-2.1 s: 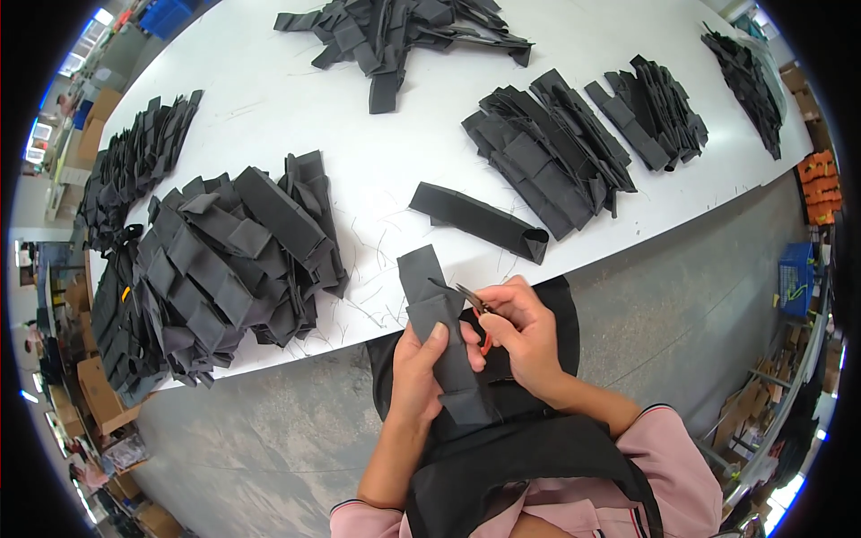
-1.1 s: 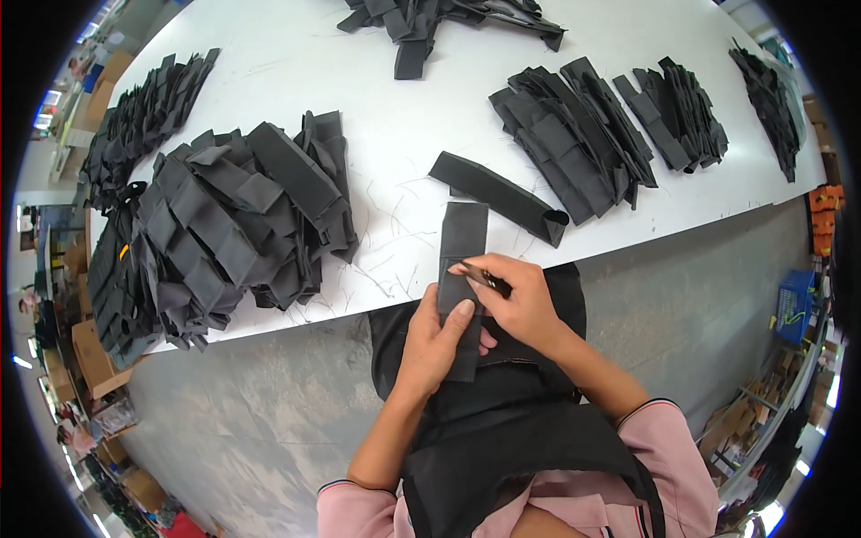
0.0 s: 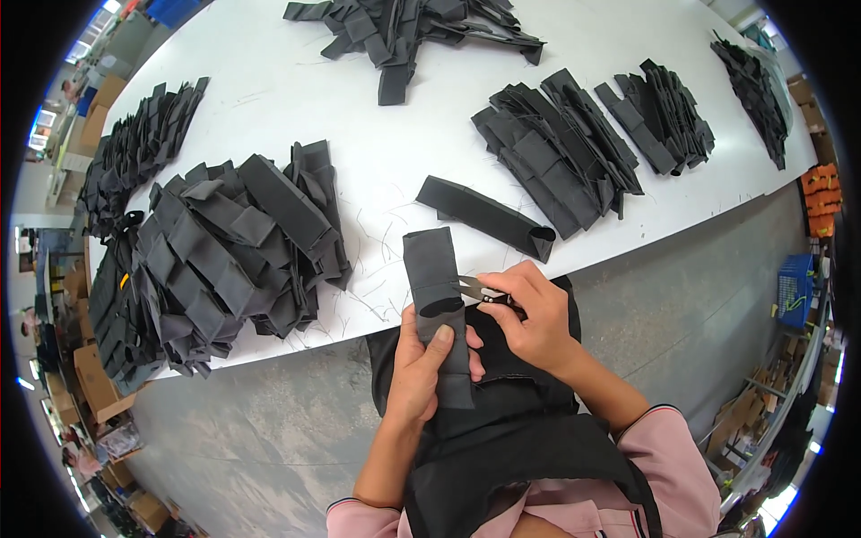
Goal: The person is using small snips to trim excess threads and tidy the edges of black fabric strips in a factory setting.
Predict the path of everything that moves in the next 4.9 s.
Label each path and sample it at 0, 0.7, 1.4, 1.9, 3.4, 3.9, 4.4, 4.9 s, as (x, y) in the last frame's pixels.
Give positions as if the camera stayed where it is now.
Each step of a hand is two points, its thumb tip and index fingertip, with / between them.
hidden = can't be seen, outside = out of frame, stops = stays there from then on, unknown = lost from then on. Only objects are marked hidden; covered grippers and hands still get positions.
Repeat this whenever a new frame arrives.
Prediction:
black fabric strip with loops: (440, 317) (445, 321) (451, 323) (454, 325) (418, 306) (425, 303) (444, 324) (446, 332)
small snips with orange loop: (487, 295) (478, 296) (468, 299) (472, 306) (471, 328) (468, 329) (452, 333) (457, 338)
left hand: (449, 323)/(441, 306) (454, 329)/(445, 296) (459, 334)/(450, 299) (460, 339)/(454, 303) (411, 309)/(419, 293) (416, 310)/(427, 295) (439, 337)/(447, 328) (449, 349)/(456, 338)
right hand: (486, 302)/(485, 275) (484, 305)/(476, 282) (483, 302)/(462, 283) (477, 323)/(467, 292) (482, 336)/(468, 310) (483, 335)/(466, 315) (469, 343)/(456, 323) (476, 339)/(453, 328)

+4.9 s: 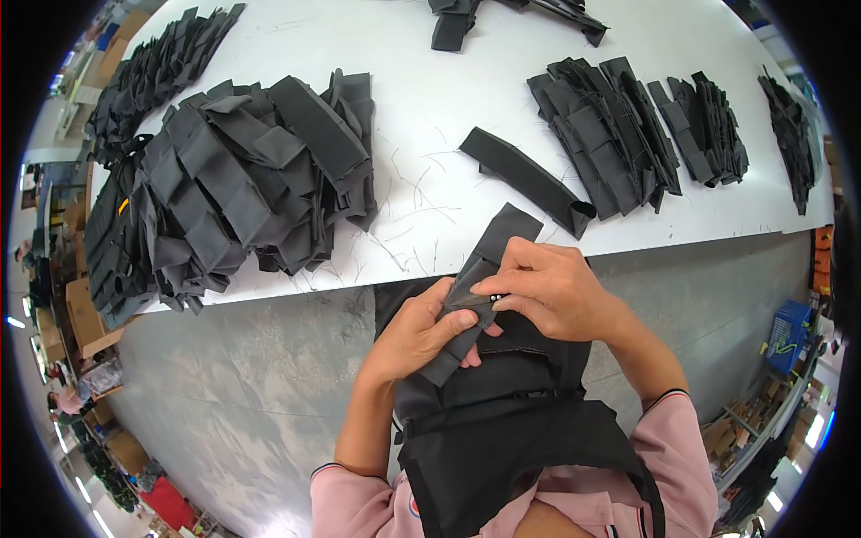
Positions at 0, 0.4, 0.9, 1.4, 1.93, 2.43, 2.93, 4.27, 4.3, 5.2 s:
black fabric strip with loops: (474, 292) (433, 252) (424, 228) (429, 226) (434, 223) (438, 222) (436, 224) (454, 225) (452, 224) (446, 234)
small snips with orange loop: (487, 299) (514, 274) (500, 323) (490, 324) (507, 325) (498, 324) (501, 326) (509, 356) (512, 354) (524, 298)
left hand: (476, 310)/(481, 300) (433, 257)/(441, 246) (409, 218)/(432, 215) unknown
right hand: (506, 303)/(486, 287) (511, 289)/(501, 267) (507, 332)/(501, 307) (499, 332)/(490, 311) (509, 330)/(505, 310) (508, 330)/(499, 312) (508, 335)/(501, 316) (520, 349)/(503, 335) (522, 359)/(504, 346) (518, 308)/(524, 277)

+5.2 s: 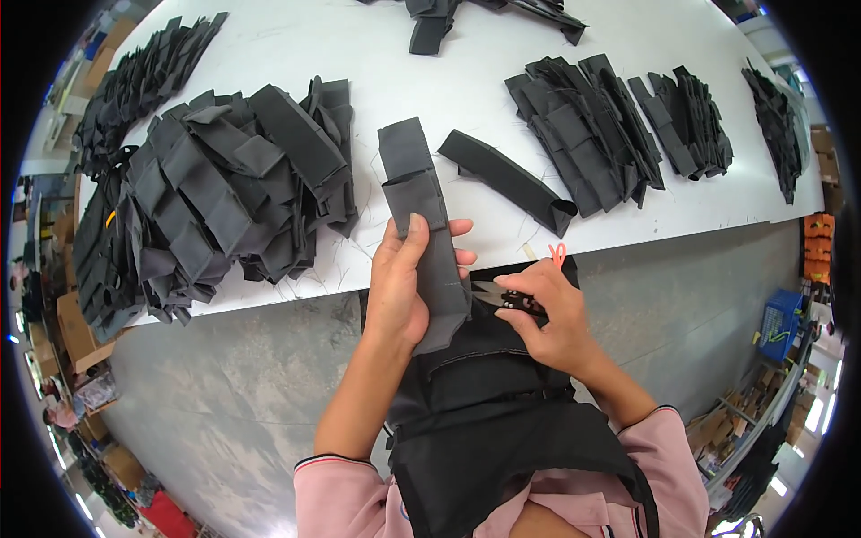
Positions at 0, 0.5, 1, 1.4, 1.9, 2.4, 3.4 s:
black fabric strip with loops: (426, 237) (432, 237) (436, 239) (434, 239) (435, 241) (471, 279) (461, 322)
small snips with orange loop: (507, 299) (507, 303) (476, 303) (480, 305) (483, 307) (523, 253) (523, 304)
left hand: (418, 210)/(436, 210) (429, 216)/(442, 213) (431, 219)/(446, 217) (425, 219)/(445, 221) (418, 226)/(445, 227) (472, 299)/(447, 247) (480, 326)/(463, 278)
right hand: (501, 309)/(506, 277) (509, 309)/(503, 287) (483, 316)/(478, 291) (484, 317)/(486, 299) (486, 318)/(481, 294) (493, 247)/(497, 233) (519, 312)/(524, 282)

